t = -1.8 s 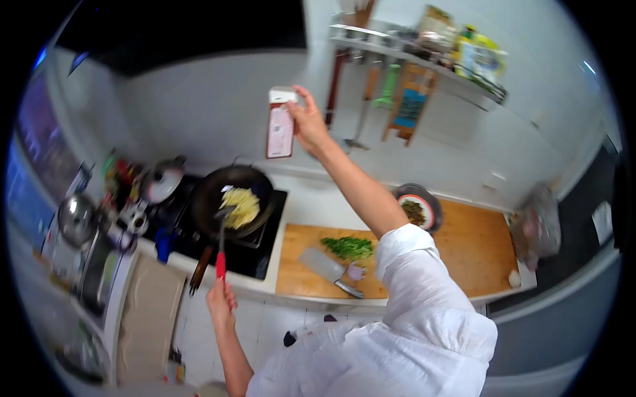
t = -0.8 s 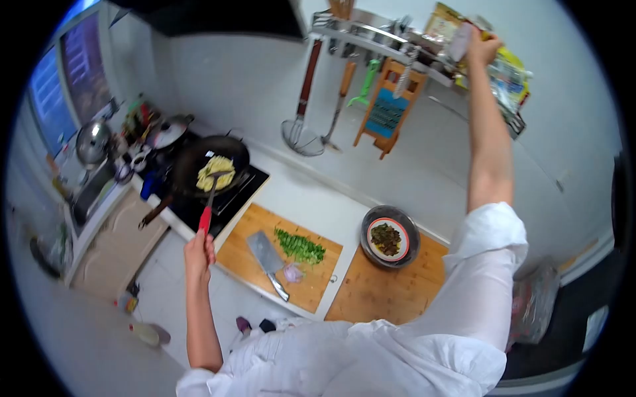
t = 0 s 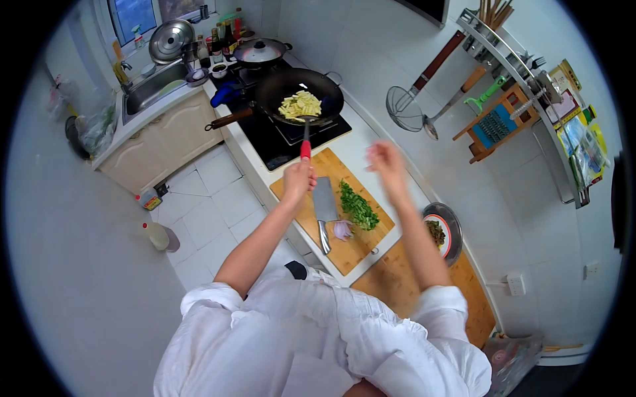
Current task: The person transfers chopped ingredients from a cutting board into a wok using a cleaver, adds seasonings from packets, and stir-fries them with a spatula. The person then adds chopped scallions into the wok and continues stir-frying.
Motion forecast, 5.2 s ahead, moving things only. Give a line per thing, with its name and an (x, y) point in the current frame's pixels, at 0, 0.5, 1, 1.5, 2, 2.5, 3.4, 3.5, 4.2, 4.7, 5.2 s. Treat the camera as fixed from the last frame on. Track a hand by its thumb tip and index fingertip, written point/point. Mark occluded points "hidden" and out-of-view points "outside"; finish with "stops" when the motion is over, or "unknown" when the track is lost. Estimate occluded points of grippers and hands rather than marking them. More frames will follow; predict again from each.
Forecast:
red-handled metal spatula: (306, 136) (296, 133) (297, 114) (303, 100) (327, 116) (300, 91) (293, 108) (297, 99) (279, 113) (294, 98) (286, 104)
left hand: (306, 158)/(312, 170) (282, 182)/(283, 186) (218, 156)/(234, 126) (250, 170)/(261, 126) (268, 172)/(275, 132) (235, 168)/(235, 131) (203, 145)/(203, 124) (203, 145)/(202, 125) (200, 135)/(203, 105) (201, 148)/(205, 114) (207, 150)/(212, 122)
right hand: (370, 155)/(374, 142) (304, 152)/(309, 154) (310, 127)/(316, 123) (315, 106)/(320, 104) (349, 122)/(348, 119) (307, 95)/(314, 101) (303, 115)/(309, 115) (304, 106)/(311, 107) (296, 119)/(299, 116) (298, 101)/(303, 106) (301, 115)/(302, 110)

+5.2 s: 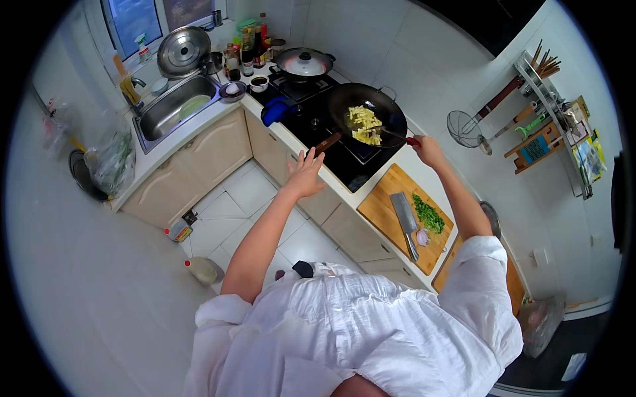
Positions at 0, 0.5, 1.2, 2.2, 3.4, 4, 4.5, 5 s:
red-handled metal spatula: (396, 135) (391, 124) (412, 141) (397, 129) (397, 126) (407, 136) (423, 161) (426, 163)
left hand: (322, 185)/(322, 153) (322, 186)/(320, 159) (321, 186)/(320, 160) (321, 187)/(320, 164) (320, 189)/(317, 167) unknown
right hand: (414, 148)/(412, 141) (399, 132)/(402, 133) (430, 152)/(427, 147) (416, 144)/(414, 134) (412, 137)/(412, 135) (421, 157)/(423, 149) (434, 188)/(438, 178) (438, 193)/(438, 184)

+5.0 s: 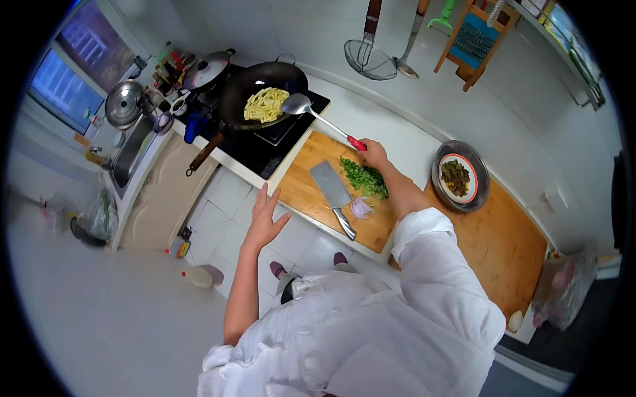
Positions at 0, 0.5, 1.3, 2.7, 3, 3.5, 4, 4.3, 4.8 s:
red-handled metal spatula: (326, 122) (324, 120) (305, 141) (292, 144) (295, 150) stops
steel cleaver: (333, 193) (333, 193) (333, 193) (333, 193) (333, 189) (336, 183) (410, 204) (399, 197) (376, 191)
left hand: (289, 216)/(278, 190) (305, 223)/(292, 201) (303, 228)/(291, 210) (280, 238)/(270, 222) (294, 233)/(286, 216) (320, 232)/(313, 217) (378, 220)/(360, 196) (382, 204)/(361, 182) (385, 187)/(373, 171)
right hand: (359, 152)/(359, 140) (353, 148)/(354, 140) (307, 186)/(312, 175) (303, 185)/(309, 170) (341, 225)/(342, 209) (347, 212)/(349, 197) (416, 214)/(413, 219) (411, 204)/(409, 209) (392, 201)/(393, 206)

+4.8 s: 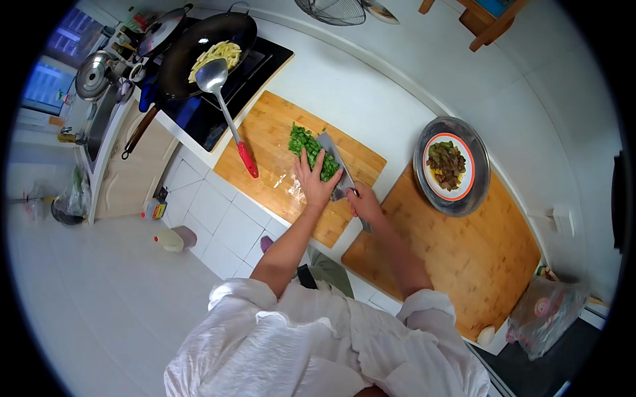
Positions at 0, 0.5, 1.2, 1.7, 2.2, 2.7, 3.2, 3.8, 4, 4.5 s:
steel cleaver: (338, 169) (344, 186) (211, 39) (205, 20) (316, 121) (360, 178) (324, 152) (305, 143) (272, 96) (190, 37)
chopped green scallions: (314, 152) (321, 155) (228, 28) (215, 54) stops
left hand: (341, 171)/(324, 150) (338, 178)/(332, 166) (188, 18)/(187, 12) (151, 12)/(156, 10) (183, 85)/(174, 92) (324, 176)/(314, 161) (321, 140)/(301, 118) (305, 123)/(287, 106) (270, 70)/(244, 49) (172, 31)/(172, 27)
right hand: (348, 190)/(349, 197) (339, 210)/(339, 216) (184, 49)/(189, 56) (189, 29)/(193, 32) (321, 146)/(320, 152) (364, 199)/(362, 205) (332, 171)/(333, 175) (306, 170)/(309, 176) (264, 124)/(267, 130) (173, 50)/(177, 53)

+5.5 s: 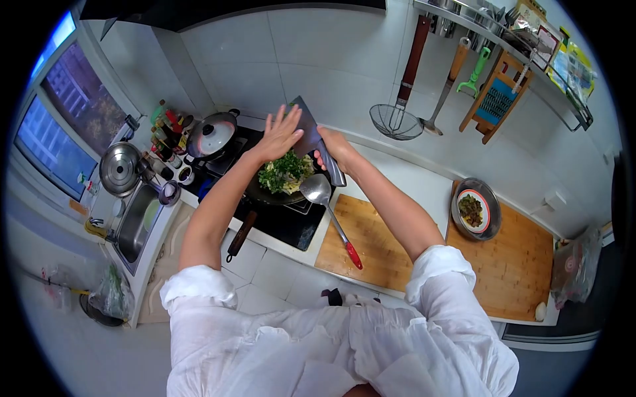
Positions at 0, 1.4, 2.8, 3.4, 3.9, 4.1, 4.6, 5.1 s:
red-handled metal spatula: (336, 222) (336, 222) (336, 222) (336, 222) (336, 222) (335, 220) (315, 217) (263, 219)
steel cleaver: (310, 134) (355, 166) (435, 242) (411, 238) (399, 234) stops
left hand: (300, 133)/(296, 111) (261, 138)/(264, 133) (393, 262)/(392, 257) (372, 217)/(370, 217) (292, 180)/(287, 169) (261, 218)/(252, 206) (241, 250)/(235, 238) (240, 250)/(226, 229)
right hand: (319, 127)/(315, 143) (373, 177)/(367, 188) (445, 262)/(446, 259) (427, 257)/(430, 249) (396, 254)/(399, 240) (350, 254)/(354, 240) (342, 243)/(337, 224) (277, 238)/(282, 222)

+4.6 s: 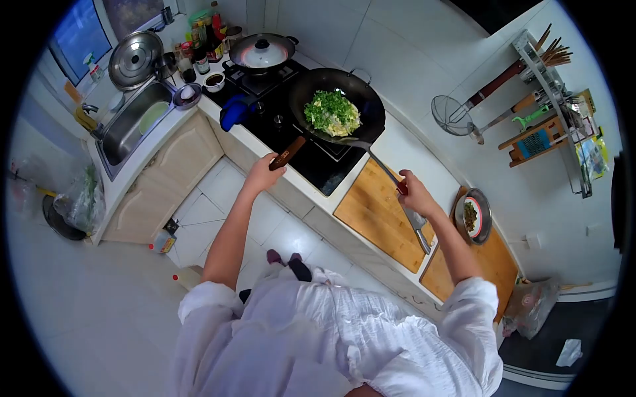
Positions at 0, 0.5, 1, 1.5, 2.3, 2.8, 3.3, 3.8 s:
red-handled metal spatula: (380, 164) (335, 144) (330, 101) (350, 120) (333, 104) (352, 116) (377, 116) (335, 78)
left hand: (286, 172)/(278, 158) (284, 172)/(272, 144) (278, 176)/(274, 156) stops
right hand: (399, 196)/(399, 177) (356, 169)/(358, 156) (336, 105)/(342, 102) (381, 136)/(381, 131) (344, 116)/(349, 112) (382, 127)/(380, 122) (403, 113)/(403, 122) (350, 81)/(355, 85)

